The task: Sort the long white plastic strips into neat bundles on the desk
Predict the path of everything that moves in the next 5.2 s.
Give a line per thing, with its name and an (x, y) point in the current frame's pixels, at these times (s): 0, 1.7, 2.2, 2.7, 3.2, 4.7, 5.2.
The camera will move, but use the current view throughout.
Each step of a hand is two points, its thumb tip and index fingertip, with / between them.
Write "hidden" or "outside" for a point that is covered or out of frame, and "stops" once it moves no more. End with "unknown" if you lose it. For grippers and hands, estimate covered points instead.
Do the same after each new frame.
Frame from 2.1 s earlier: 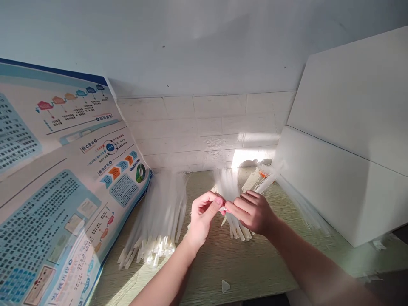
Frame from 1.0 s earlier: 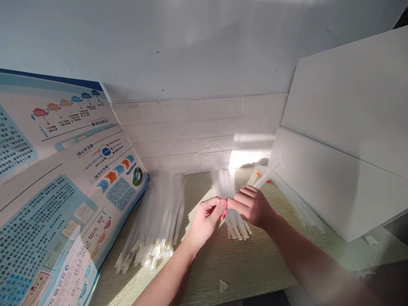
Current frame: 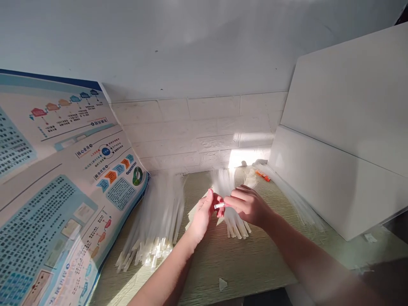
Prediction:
bundle of translucent white plastic strips: (245, 185) (221, 196) (231, 196) (227, 198) (227, 196) (226, 194) (225, 193)
left hand: (211, 190)/(223, 206) (224, 199)/(223, 199) (229, 207)/(229, 205) (227, 204)/(226, 202) (226, 204)/(225, 202) (224, 202)/(224, 204) (223, 201)/(223, 201)
right hand: (234, 201)/(231, 210) (232, 208)/(225, 201) (254, 169)/(254, 163) (257, 168)/(254, 168) (259, 168)/(255, 165) (258, 168)/(256, 170) (266, 165)/(265, 166)

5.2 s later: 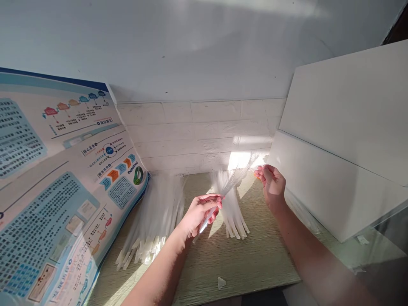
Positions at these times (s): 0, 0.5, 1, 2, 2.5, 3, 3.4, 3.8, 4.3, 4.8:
bundle of translucent white plastic strips: (224, 193) (223, 193) (222, 192) (219, 191) (215, 189) (210, 187) (210, 188) (214, 198) (225, 194) (230, 197)
left hand: (223, 201)/(223, 202) (221, 201)/(221, 204) (220, 200)/(218, 206) (216, 194)/(218, 199) unknown
right hand: (264, 167)/(263, 168) (265, 167)/(265, 167) (268, 167)/(266, 170) (259, 171)/(255, 169) (259, 169)/(258, 174) (270, 167)/(268, 170) (258, 171)/(258, 170) (269, 175)/(267, 167) (269, 165)/(264, 162) (262, 168)/(259, 170)

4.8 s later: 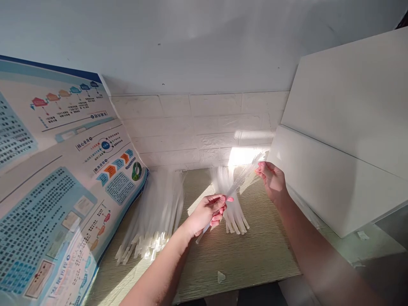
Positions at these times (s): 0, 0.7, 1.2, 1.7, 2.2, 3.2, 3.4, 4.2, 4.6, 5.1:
bundle of translucent white plastic strips: (230, 193) (231, 195) (225, 191) (225, 191) (226, 191) (226, 189) (226, 189) (226, 190) (223, 192) (216, 195)
left hand: (228, 198)/(233, 203) (230, 201)/(233, 204) (225, 196)/(228, 199) (225, 196)/(229, 199) (225, 197)/(230, 200) (225, 196)/(228, 199) (225, 196)/(228, 199) (225, 195)/(230, 200) (224, 194)/(230, 197) (219, 191)/(226, 190)
right hand: (262, 164)/(259, 166) (260, 164)/(256, 171) (262, 164)/(256, 165) (256, 168)/(251, 168) (262, 167)/(256, 161) (244, 173)/(250, 159) (241, 176)/(244, 163) (245, 173)/(248, 163) (246, 173)/(248, 163) (252, 170)/(269, 153)

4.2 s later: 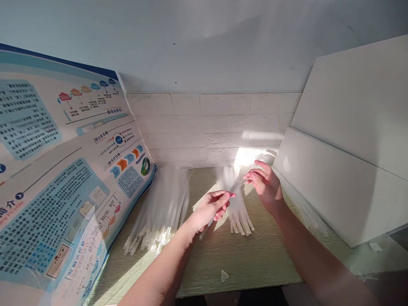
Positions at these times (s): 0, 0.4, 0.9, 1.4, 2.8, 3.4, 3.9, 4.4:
bundle of translucent white plastic strips: (232, 189) (229, 191) (222, 194) (223, 186) (221, 207) stops
left hand: (231, 194)/(236, 199) (230, 193)/(236, 196) (225, 189)/(232, 189) (226, 176)/(227, 167) (217, 210)/(223, 201) (216, 203)/(221, 202) (220, 203)/(222, 200) (234, 211)/(224, 189)
right hand: (253, 173)/(255, 163) (253, 173)/(255, 164) (259, 171)/(278, 154) (222, 213)/(224, 222) unknown

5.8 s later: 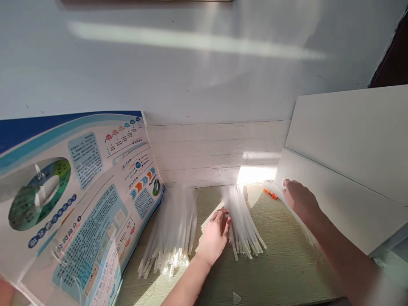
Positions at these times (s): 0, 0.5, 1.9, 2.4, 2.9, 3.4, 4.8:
bundle of translucent white plastic strips: hidden hidden (167, 231) (224, 188) (259, 197) (266, 209) (272, 218)
left hand: (228, 219)/(231, 216) (221, 222)/(226, 220) (166, 246)/(164, 258) (224, 212)/(226, 224) (231, 201)/(229, 205) (232, 202)/(229, 215) (227, 213)/(231, 206)
right hand: (287, 191)/(286, 194) (270, 207)/(260, 204) (258, 210)/(252, 207) (247, 201)/(229, 195) (237, 201)/(234, 203) (238, 203)/(235, 209) (242, 219)/(249, 228)

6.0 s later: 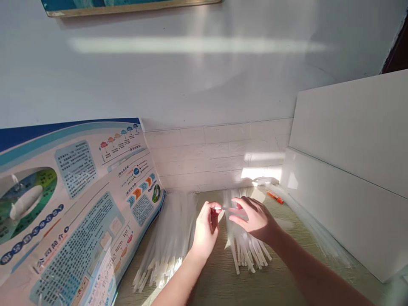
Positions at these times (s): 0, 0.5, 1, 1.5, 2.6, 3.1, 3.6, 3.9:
bundle of translucent white plastic strips: (263, 218) (241, 219) hidden hidden hidden hidden hidden hidden
bundle of translucent white plastic strips: hidden hidden hidden hidden (192, 237) (196, 218) (270, 218) (270, 218)
left hand: (214, 215)/(220, 210) (242, 240)/(250, 236) (222, 222)/(230, 212) (232, 226)/(234, 221) (190, 257)/(177, 269) (193, 242)/(188, 255) (232, 219)/(228, 223) (231, 220)/(232, 224)
right hand: (232, 216)/(231, 204) (251, 198)/(243, 189) (251, 215)/(241, 217) (239, 225)/(233, 209) (240, 214)/(237, 211) (243, 213)/(233, 204) (236, 215)/(236, 219) (235, 220)/(239, 226)

